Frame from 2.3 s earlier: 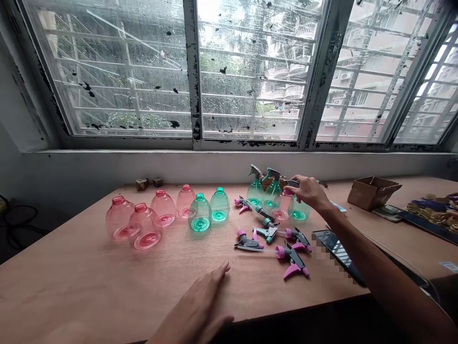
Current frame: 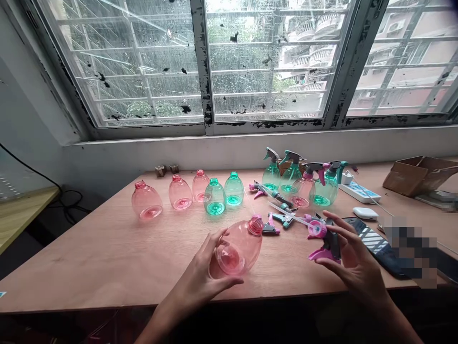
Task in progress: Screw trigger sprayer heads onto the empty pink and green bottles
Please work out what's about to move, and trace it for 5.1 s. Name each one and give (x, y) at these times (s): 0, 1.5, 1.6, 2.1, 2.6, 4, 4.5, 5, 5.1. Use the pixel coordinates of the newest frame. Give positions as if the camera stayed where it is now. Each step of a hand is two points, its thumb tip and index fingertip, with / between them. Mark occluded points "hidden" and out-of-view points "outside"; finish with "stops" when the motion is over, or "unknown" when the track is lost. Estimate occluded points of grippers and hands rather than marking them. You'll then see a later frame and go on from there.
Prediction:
translucent pink bottle: (239, 247) (237, 244) (239, 247) (254, 264) (252, 265) (260, 273) stops
pink and grey trigger sprayer head: (327, 239) (318, 244) (319, 245) (302, 260) (300, 260) (309, 268) stops
left hand: (242, 281)/(229, 230) (224, 251)/(221, 228) (227, 255)/(221, 227) (244, 295)/(237, 241) (252, 312)/(227, 232) (251, 325)/(236, 238) (250, 310)/(234, 237) stops
right hand: (321, 254)/(326, 227) (314, 241)/(306, 232) (315, 240)/(307, 234) (296, 259)/(288, 247) (281, 263)/(278, 255) (289, 274)/(285, 265) stops

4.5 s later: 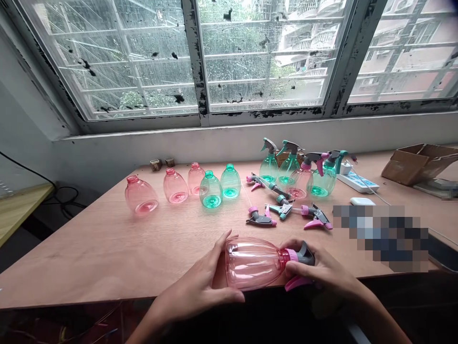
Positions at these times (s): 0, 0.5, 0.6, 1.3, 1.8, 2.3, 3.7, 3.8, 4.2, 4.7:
right hand: (282, 263)/(280, 257) (282, 265)/(281, 259) (283, 265)/(281, 258) (284, 266)/(279, 258) (284, 268)/(279, 259) (285, 269)/(280, 258) (287, 270)/(281, 257) stops

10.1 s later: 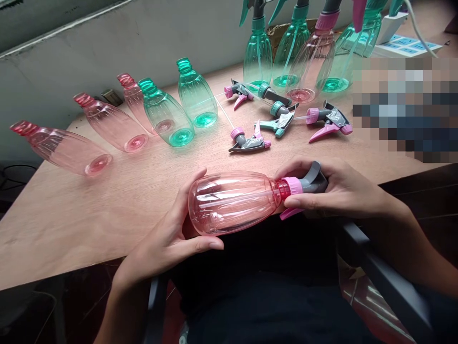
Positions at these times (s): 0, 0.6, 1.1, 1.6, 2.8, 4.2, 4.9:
pink and grey trigger sprayer head: (309, 183) (311, 183) (312, 182) (313, 181) (314, 181) (308, 187) (302, 192)
left hand: (221, 243)/(206, 172) (223, 245)/(208, 171) (222, 247)/(207, 170) (223, 249)/(209, 170) (224, 248)/(209, 170) (223, 254)/(201, 169) (221, 253)/(198, 172)
right hand: (282, 208)/(275, 186) (284, 209)/(276, 186) (284, 206)/(278, 186) (283, 202)/(276, 184) (284, 202)/(277, 184) (282, 209)/(272, 191) (276, 210)/(270, 197)

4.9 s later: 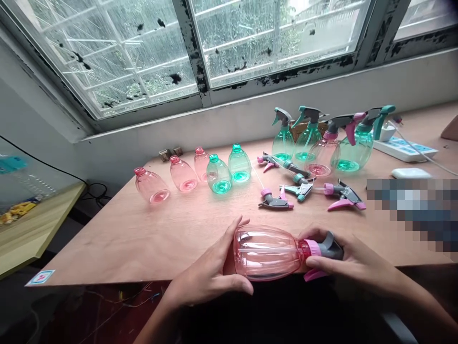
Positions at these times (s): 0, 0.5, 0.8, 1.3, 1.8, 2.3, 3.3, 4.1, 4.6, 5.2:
left hand: (255, 293)/(241, 217) (257, 305)/(241, 217) (256, 297)/(240, 218) (256, 297)/(242, 218) (255, 294)/(242, 219) stops

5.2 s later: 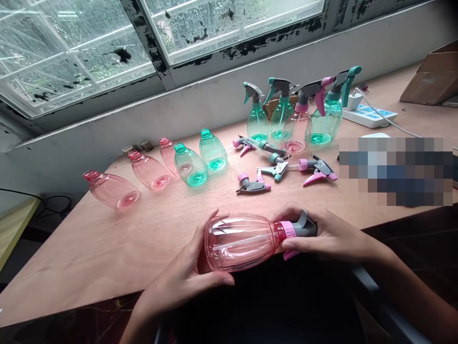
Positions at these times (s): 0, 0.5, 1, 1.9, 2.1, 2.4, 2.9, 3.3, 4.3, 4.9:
right hand: (281, 248)/(274, 232) (281, 250)/(273, 232) (283, 247)/(273, 230) (286, 252)/(276, 227) (287, 251)/(277, 227) (285, 250)/(277, 226) (287, 248)/(280, 226) (289, 253)/(279, 228) stops

